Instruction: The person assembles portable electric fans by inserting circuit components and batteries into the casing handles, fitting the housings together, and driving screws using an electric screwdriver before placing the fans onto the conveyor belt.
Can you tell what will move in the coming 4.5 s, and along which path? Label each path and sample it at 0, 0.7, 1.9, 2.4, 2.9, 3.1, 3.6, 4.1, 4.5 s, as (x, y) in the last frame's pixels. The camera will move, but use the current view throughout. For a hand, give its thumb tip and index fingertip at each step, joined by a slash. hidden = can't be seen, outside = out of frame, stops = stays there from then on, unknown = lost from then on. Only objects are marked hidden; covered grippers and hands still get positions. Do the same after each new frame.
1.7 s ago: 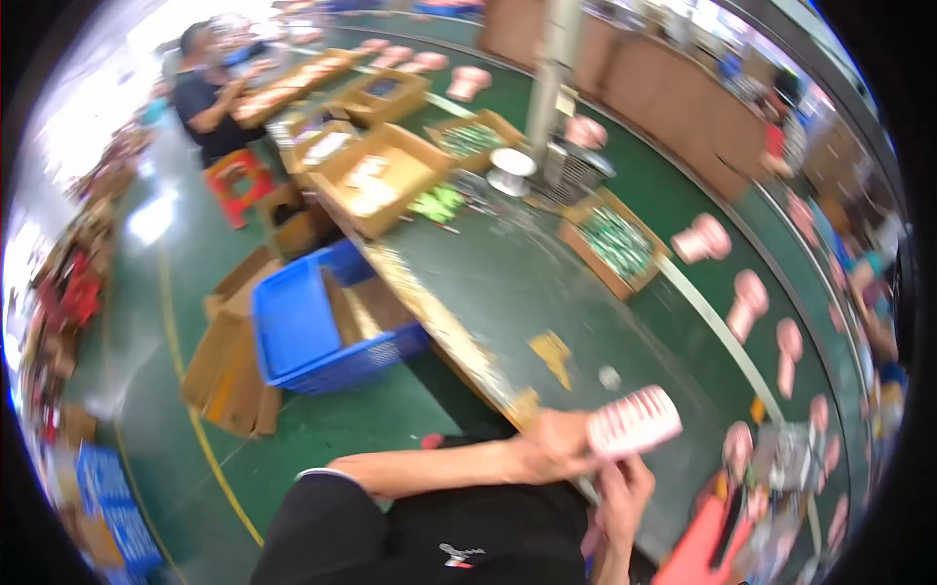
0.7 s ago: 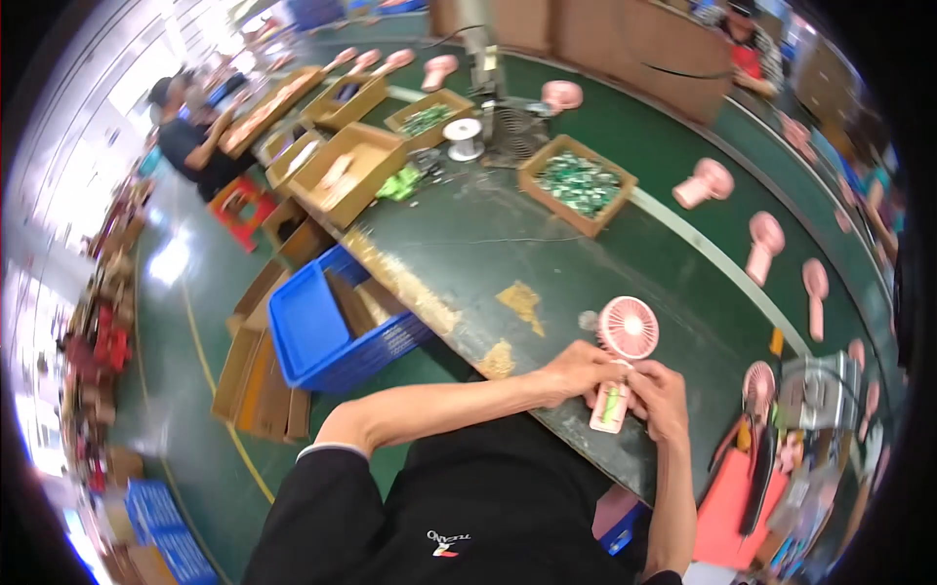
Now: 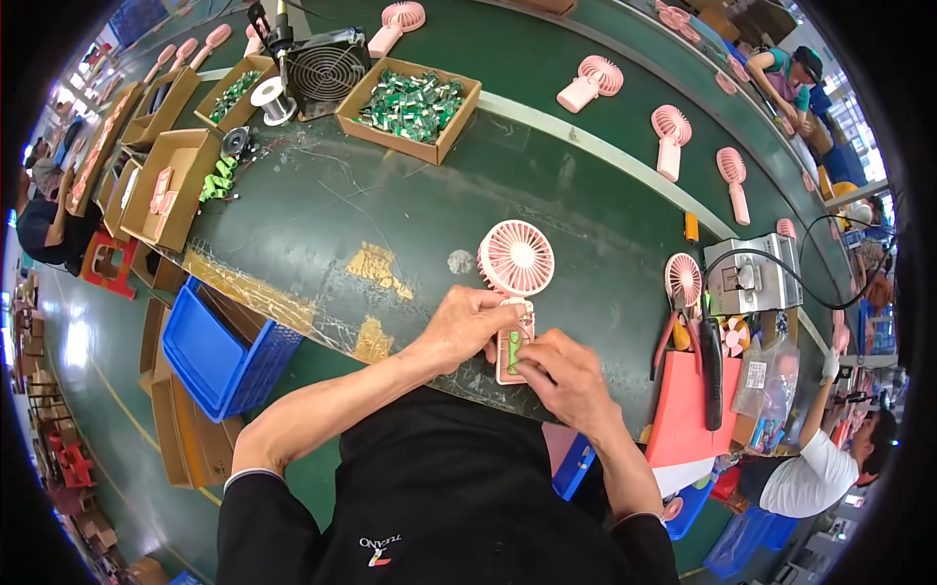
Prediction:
pink handheld fan: (515, 294) (525, 290) (523, 241) stops
pink handle cover: hidden hidden hidden (160, 172) (349, 207) (485, 309) (528, 326) (560, 338) (560, 279)
left hand: (523, 308)/(522, 325) (533, 300)/(528, 324) (169, 176)/(164, 184) (164, 177)/(154, 176) (343, 229)/(347, 201) (458, 329)/(480, 292) (517, 399)/(541, 371) (451, 334)/(469, 289) (490, 278)/(486, 267)
right hand: (517, 372)/(517, 353) (546, 312)/(543, 308) (562, 279)/(566, 272) (559, 271)/(563, 264) (568, 261)/(558, 260) (533, 302)/(499, 299) (553, 355)/(516, 346) (554, 359)/(543, 328) (545, 299)/(559, 270)

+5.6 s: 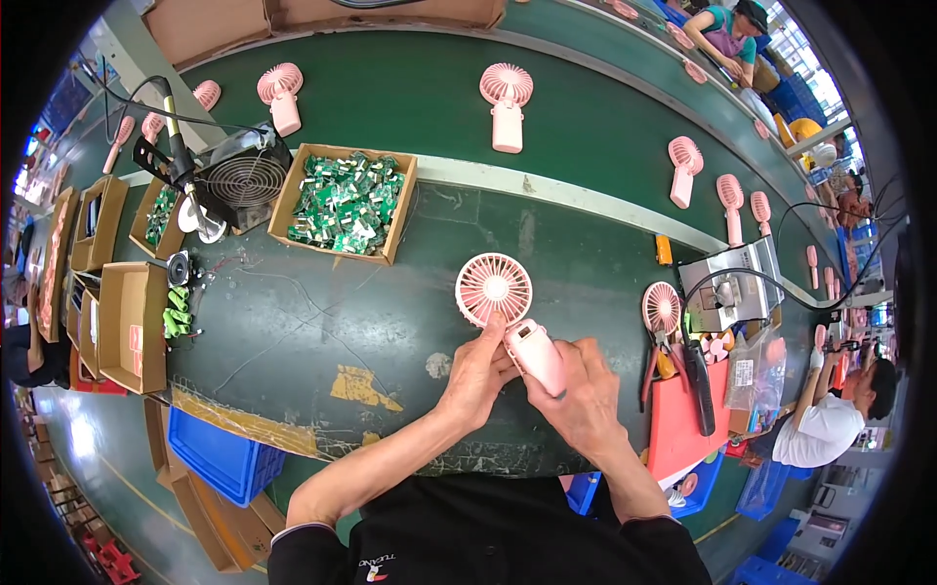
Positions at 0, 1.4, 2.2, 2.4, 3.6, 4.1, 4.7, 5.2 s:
pink handheld fan: (499, 314) (502, 313) (513, 329) (519, 333) (504, 359) (576, 285) (576, 295) (544, 296)
pink handle cover: (536, 358) (515, 354) (526, 378) (525, 379) (504, 410) (565, 332) (565, 340) (538, 345)
left hand: (493, 312)/(527, 327) (502, 323)/(504, 321) (519, 350)/(519, 348) (520, 360)/(518, 355) (511, 382)/(509, 391) (572, 328)/(571, 333) (564, 343)/(559, 344) (542, 345)/(551, 331)
right hand: (535, 373)/(556, 346) (513, 381)/(539, 362) (527, 400)/(517, 393) (510, 402)/(507, 388) (498, 446)/(477, 427) (552, 358)/(539, 345) (537, 373)/(537, 376) (521, 385)/(513, 381)

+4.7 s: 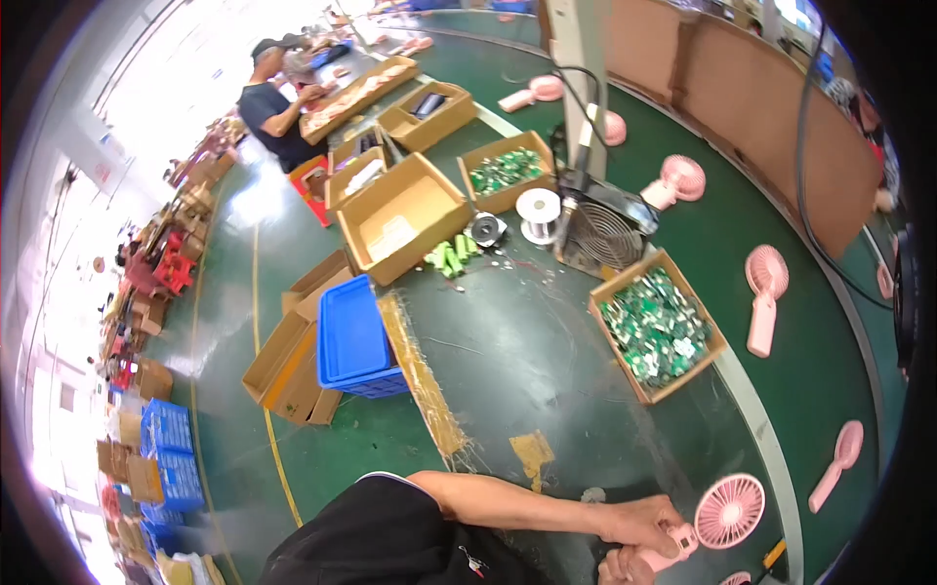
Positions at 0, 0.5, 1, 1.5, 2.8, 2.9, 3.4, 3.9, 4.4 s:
pink handheld fan: (710, 526) (690, 509) (677, 469) (689, 553) (701, 529) (701, 531) (684, 559) (690, 563) (697, 553)
pink handle cover: (669, 548) (655, 537) (656, 505) (655, 546) (673, 537) (674, 538) (659, 555) (652, 573) (658, 566)
left hand: (668, 550)/(664, 548) (658, 539)/(671, 535) (655, 539)/(675, 507) (644, 541)/(688, 526) (646, 546)/(688, 520) (645, 547)/(687, 522) (635, 556)/(680, 535) outside/(674, 576) (670, 577)/(681, 566)
right hand: (629, 551)/(625, 552) (619, 552)/(616, 544) (637, 513)/(680, 504) (618, 580)/(652, 573) (667, 545)/(684, 525) (668, 546)/(684, 527) (665, 575)/(695, 568) outside unknown

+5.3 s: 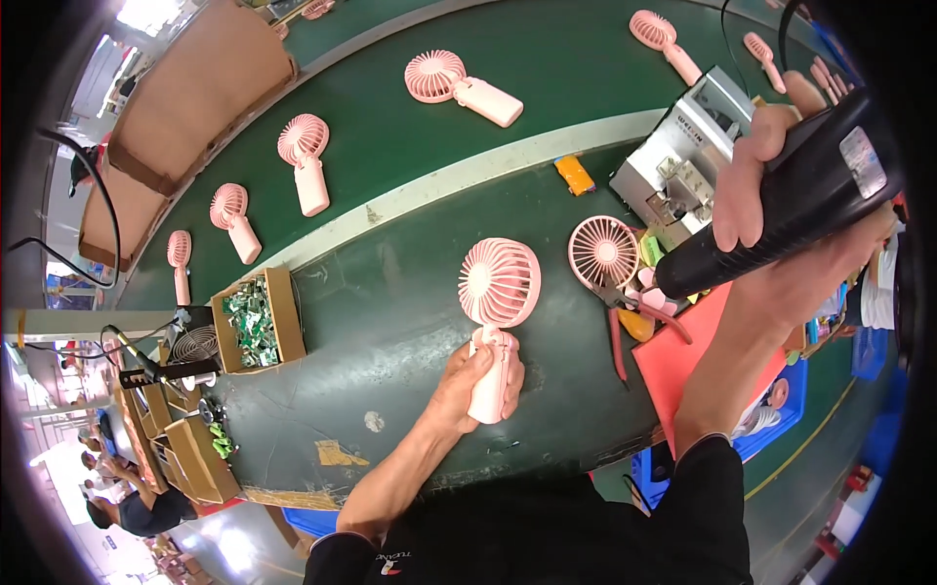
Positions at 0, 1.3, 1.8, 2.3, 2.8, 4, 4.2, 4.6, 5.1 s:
pink handheld fan: (495, 322) (485, 332) (426, 365) (400, 408) (385, 383) (410, 378) (443, 394) (486, 358) (493, 322)
pink handle cover: (490, 377) (479, 386) (430, 411) (399, 433) (382, 390) (384, 426) (418, 449) (473, 406) (488, 375)
black electric screwdriver: (783, 197) (679, 200) (581, 301) (615, 300) (615, 300) (615, 300) (615, 300) (622, 274) (727, 268)
left hand: (485, 343)/(511, 343) (474, 352)/(499, 344) (443, 400)/(447, 384) (394, 404)/(419, 404) (393, 402)/(361, 379) (400, 427)/(396, 403) (435, 442)/(453, 422) (496, 414)/(491, 382) (515, 385)/(505, 352)

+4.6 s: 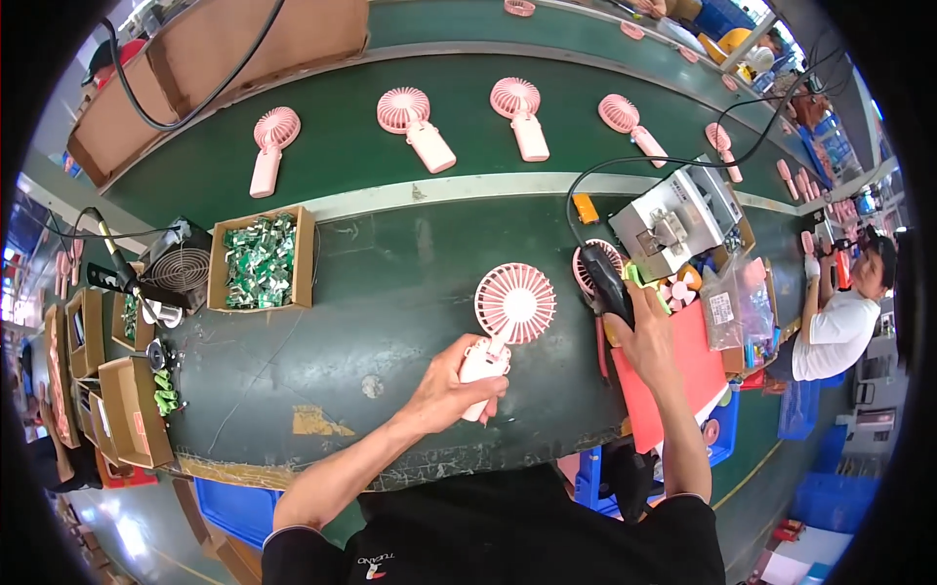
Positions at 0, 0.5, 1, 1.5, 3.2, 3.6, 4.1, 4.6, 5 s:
pink handheld fan: (502, 333) (509, 305) (503, 291) (532, 272) (520, 271) (510, 273) (508, 250) (511, 276) (513, 341)
pink handle cover: (482, 377) (498, 351) (499, 339) (527, 316) (519, 316) (511, 317) (518, 340) (516, 321) (512, 343)
black electric screwdriver: (611, 288) (700, 276) (760, 205) (720, 194) (640, 229) (623, 225) (609, 244) (625, 234) (583, 227)
left hand: (506, 384)/(501, 357) (523, 361)/(514, 333) (525, 343)/(513, 311) (554, 319)/(541, 287) (543, 313)/(533, 288) (533, 315)/(525, 288) (538, 312)/(530, 302) (535, 319)/(533, 290) (532, 308)/(533, 306)
right hand: (612, 321)/(630, 286) (711, 263)/(682, 235) (798, 215)/(776, 160) (721, 168)/(723, 148) (583, 234)/(612, 183) (554, 246)/(588, 177) (540, 262)/(568, 206) (557, 252)/(577, 188) (536, 256)/(565, 188)

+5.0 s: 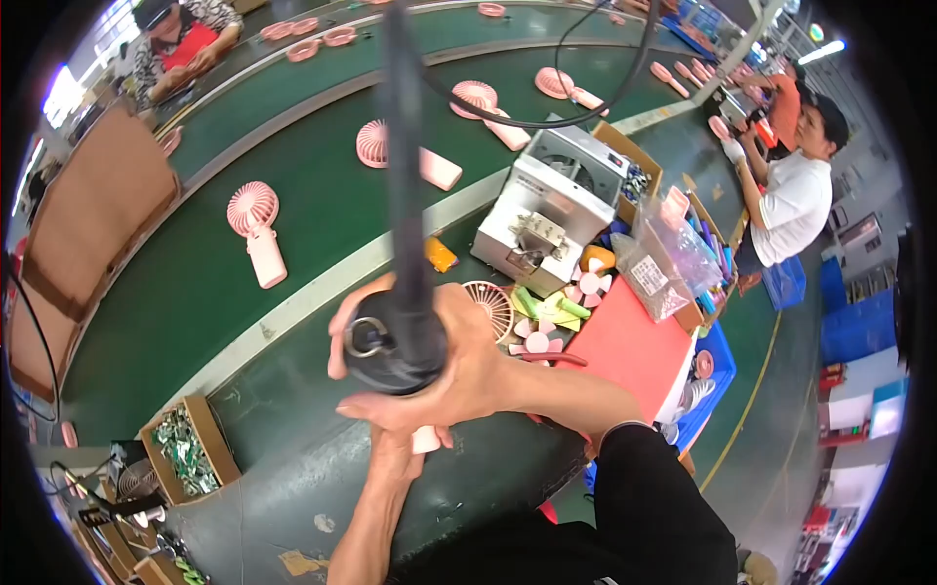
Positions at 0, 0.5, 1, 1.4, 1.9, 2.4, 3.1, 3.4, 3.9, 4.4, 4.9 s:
pink handheld fan: (425, 437) (393, 305) (395, 364) (396, 363) (420, 365) (422, 362) stops
pink handle cover: (425, 440) (412, 427) (400, 414) (411, 414) (432, 414) (432, 410) (435, 406) stops
black electric screwdriver: (395, 344) (382, 395) (591, 265) (632, 219) (592, 165) (619, 172) (478, 282) (447, 323) (432, 317) (416, 334) (487, 346)
left hand: (425, 403)/(434, 386) (415, 398)/(432, 388) (395, 403)/(421, 377) (427, 405)/(425, 372) (456, 409)/(436, 373) (453, 408)/(440, 371) (455, 402)/(449, 373) (457, 401)/(451, 376) (458, 403)/(452, 373) (458, 406)/(452, 373) (456, 393)/(451, 374)
right hand: (353, 411)/(342, 322) (359, 437)/(360, 366) (586, 292)/(529, 189) (610, 213)/(586, 147) (565, 130)/(577, 125) (593, 129)/(601, 122) (514, 264)/(471, 191) (443, 354)/(433, 239) (411, 337)/(410, 249) (398, 364)/(398, 273) (509, 393)/(497, 239)

